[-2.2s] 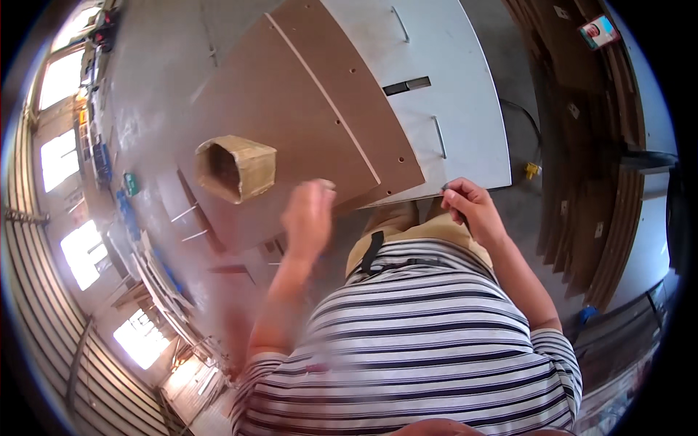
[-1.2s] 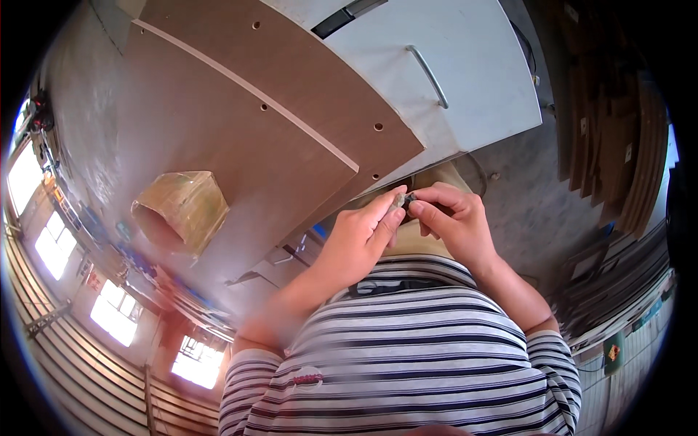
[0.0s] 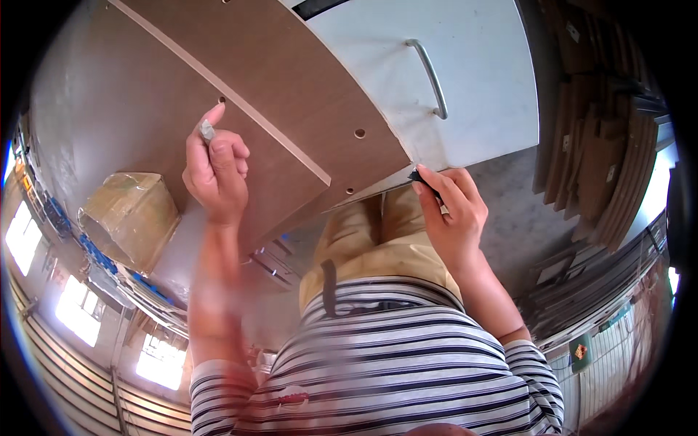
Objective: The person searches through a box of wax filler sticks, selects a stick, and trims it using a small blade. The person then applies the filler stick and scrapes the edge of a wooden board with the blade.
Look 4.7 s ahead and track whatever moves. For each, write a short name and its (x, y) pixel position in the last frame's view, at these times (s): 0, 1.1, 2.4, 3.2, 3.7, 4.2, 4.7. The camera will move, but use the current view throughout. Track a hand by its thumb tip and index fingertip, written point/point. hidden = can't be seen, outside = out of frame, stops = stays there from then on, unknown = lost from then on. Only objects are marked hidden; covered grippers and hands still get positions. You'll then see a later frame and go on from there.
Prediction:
pale grey wax filler stick: (207, 132) (213, 132) hidden (231, 121) (240, 121) (382, 213) (301, 204)
thin black scraper blade: (426, 185) (420, 172) (419, 167) (439, 166) (455, 180) (435, 242) (516, 191)
left hand: (216, 136)/(221, 108) (221, 138)/(226, 109) (235, 127)/(237, 102) (237, 127)/(241, 99) (255, 120)/(250, 106) (404, 230)/(403, 216) (322, 205)/(324, 208)
right hand: (422, 184)/(423, 167) (426, 180)/(424, 165) (428, 173)/(427, 168) (443, 174)/(448, 176) (447, 183)/(456, 176) (410, 246)/(442, 237) (505, 196)/(525, 188)

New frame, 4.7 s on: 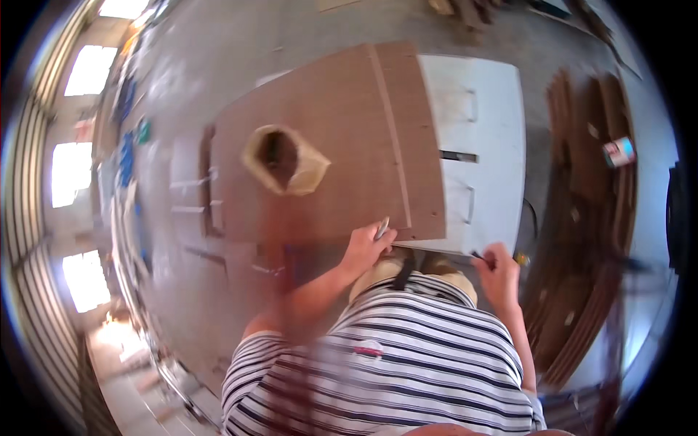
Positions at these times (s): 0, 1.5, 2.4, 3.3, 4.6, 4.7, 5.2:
taped cardboard box of wax sticks: (285, 160) (385, 199) (392, 204) (392, 204) (356, 173) (374, 190) (381, 181)
pale grey wax filler stick: (382, 229) (338, 200) (357, 228) (360, 233) (295, 212) (318, 205) (322, 218)
thin black scraper blade: (482, 258) (445, 275) (459, 274) (455, 273) (442, 231) (446, 214) (456, 240)
left hand: (393, 233)/(388, 239) (347, 214)/(343, 154) (378, 236)/(371, 154) (383, 241)/(381, 161) (323, 212)/(322, 200) (341, 212)/(340, 203) (343, 218)/(320, 168)
right hand: (476, 260)/(486, 257) (420, 240)/(411, 213) (444, 250)/(420, 218) (445, 250)/(418, 212) (432, 243)/(435, 185) (434, 232)/(431, 183) (436, 218)/(425, 179)

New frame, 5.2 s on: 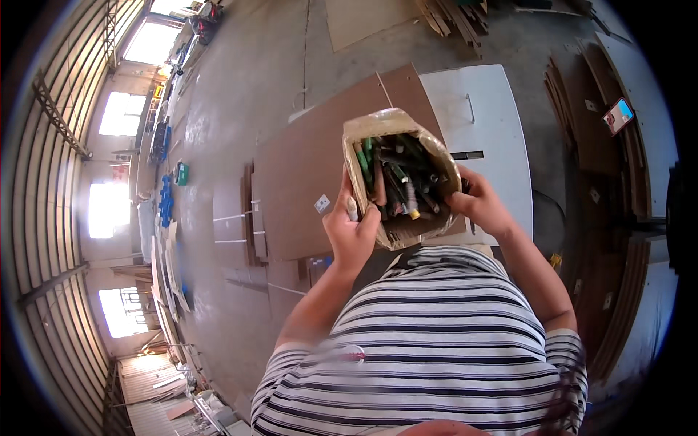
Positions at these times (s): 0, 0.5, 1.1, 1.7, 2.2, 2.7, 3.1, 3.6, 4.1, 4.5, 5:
taped cardboard box of wax sticks: (400, 178) (403, 175) (409, 180) (420, 180) (424, 188) (425, 184) (415, 189) (420, 180) (447, 173) (449, 174) (444, 172)
pale grey wax filler stick: (352, 207) (344, 215) (343, 218) (347, 212) (347, 213) (353, 194) (352, 197) (357, 189) (384, 176) (391, 183) (385, 177)
thin black scraper blade: (470, 218) (470, 223) (474, 231) (482, 235) (485, 242) (479, 246) (475, 249) (482, 243) (497, 252) (487, 251) (485, 248)
left hand: (369, 206)/(347, 167) (372, 208)/(343, 155) (376, 213)/(350, 158) (382, 208)/(357, 149) (382, 210)/(362, 154) (389, 203)/(370, 158) (384, 211)/(380, 161) (389, 198)/(380, 151) (409, 190)/(394, 147) (412, 192)/(396, 147) (411, 174)/(393, 149)
right hand: (449, 200)/(435, 170) (451, 200)/(437, 170) (456, 213)/(442, 175) (465, 217)/(452, 178) (471, 224)/(456, 183) (467, 219)/(456, 198) (454, 220)/(441, 186) (460, 210)/(448, 176) (493, 215)/(468, 184) (489, 212)/(465, 194) (485, 212)/(464, 187)

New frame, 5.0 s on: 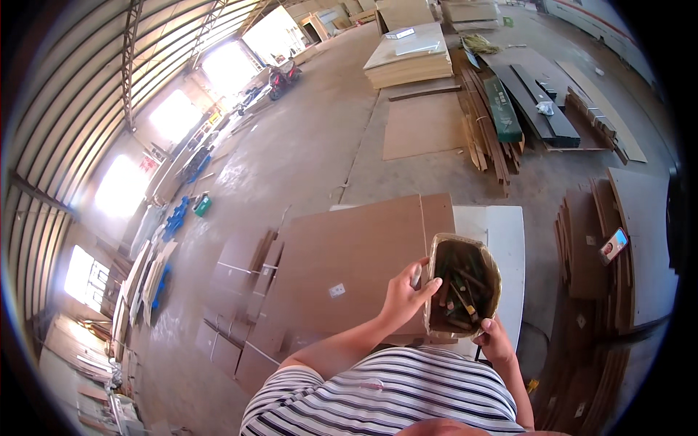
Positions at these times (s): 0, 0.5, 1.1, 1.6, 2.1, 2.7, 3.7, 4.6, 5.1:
taped cardboard box of wax sticks: (461, 286) (440, 284) (440, 290) (468, 292) (460, 296) (420, 319) (440, 271) (448, 283) (448, 293)
pale grey wax filler stick: (416, 278) (407, 275) (398, 272) (429, 275) (411, 243) (378, 266) (380, 272) (406, 277) (412, 275)
thin black scraper blade: (478, 351) (473, 352) (474, 359) (483, 355) (510, 344) (456, 341) (480, 321) (475, 334) (475, 338)
left hand: (438, 281)/(428, 259) (413, 280)/(413, 260) (411, 281)/(410, 260) (441, 283)/(443, 251) (433, 263)/(421, 232) (387, 263)/(381, 261) (405, 276)/(397, 257) (420, 277)/(415, 259) (420, 274)/(425, 254)
right hand: (486, 320)/(472, 301) (469, 316)/(466, 289) (470, 326)/(470, 296) (493, 332)/(480, 300) (502, 315)/(489, 288) (454, 310)/(449, 301) (475, 292)/(473, 258) (475, 306)/(472, 287) (475, 312)/(467, 287)

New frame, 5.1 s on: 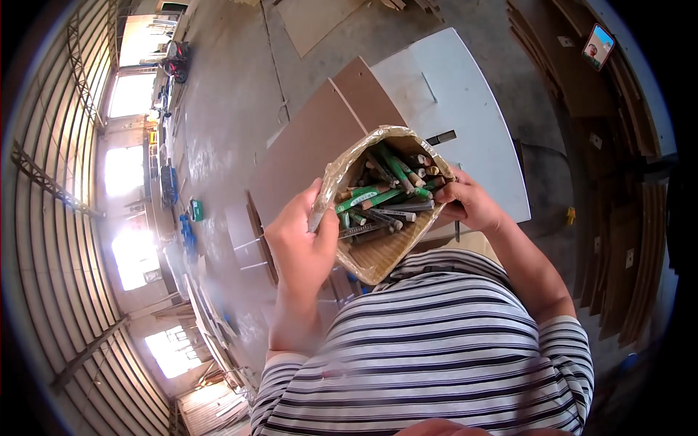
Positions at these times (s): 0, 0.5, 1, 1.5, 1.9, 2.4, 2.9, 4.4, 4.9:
taped cardboard box of wax sticks: (384, 201) (383, 203) (385, 203) (386, 204) (385, 206) (393, 208) (394, 202) (343, 205) (369, 205)
pale grey wax filler stick: (316, 218) (320, 221) (328, 218) (330, 221) (343, 220) (340, 217) (332, 217) (301, 233) (309, 229)
thin black scraper blade: (457, 230) (452, 230) (454, 230) (477, 215) (443, 210) (433, 223) (417, 265) (489, 248) (457, 227)
green wax filler stick: hidden hidden hidden hidden hidden (412, 169) (368, 222) (432, 201) (410, 189)
left hand: (326, 209)/(318, 184) (325, 212)/(319, 184) (329, 213)/(324, 183) (330, 217)/(322, 185) (338, 217)/(335, 187) (340, 209)/(337, 182) (332, 207)/(331, 181) (300, 224)/(287, 202) (313, 218)/(306, 198)
right hand: (441, 198)/(417, 169) (436, 194)/(416, 172) (439, 189)/(421, 179) (452, 180)/(449, 159) (427, 204)/(420, 167) (429, 208)/(413, 182) (407, 252)/(391, 234) (459, 219)/(453, 206) (430, 199)/(423, 187)

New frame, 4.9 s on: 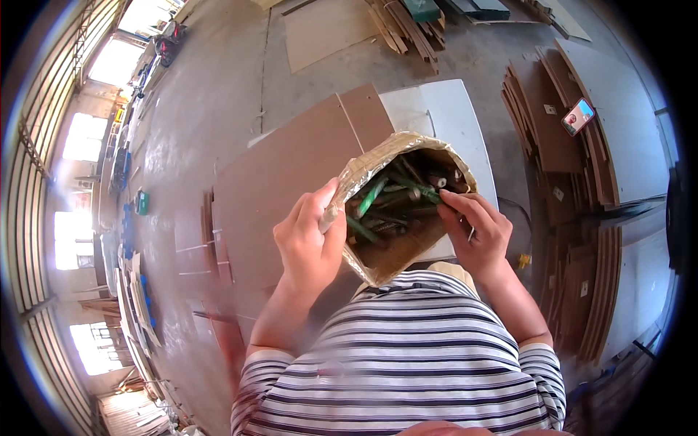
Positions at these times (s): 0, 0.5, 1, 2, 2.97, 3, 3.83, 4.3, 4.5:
taped cardboard box of wax sticks: (399, 203) (388, 196) (399, 185) (426, 208) (422, 219) (423, 219) (427, 224) (425, 210) (415, 211)
pale grey wax filler stick: (328, 218) (330, 222) (346, 218) (346, 228) (338, 233) (336, 234) (361, 235) (371, 229) (369, 228)
thin black scraper blade: (471, 233) (509, 240) (477, 227) (447, 272) (515, 263) (515, 262) (484, 237) (445, 274) (437, 278)
green wax filler stick: (432, 196) (471, 207) (452, 193) (405, 246) (460, 237) (459, 237) (443, 208) (404, 248) (401, 255)
left hand: (334, 207)/(334, 184) (329, 211)/(331, 177) (349, 202)/(350, 173) (358, 213)/(361, 184) (353, 219)/(354, 192) (352, 221)/(352, 193) (369, 220)/(372, 194) (374, 216)/(377, 195) (371, 218)/(374, 199)
right hand: (446, 208)/(447, 195) (491, 220)/(496, 210) (458, 216)/(473, 217) (427, 267)/(433, 256) (484, 252)/(489, 241) (483, 251)/(489, 240) (459, 224)/(465, 210) (428, 264)/(433, 256) (422, 269)/(425, 259)

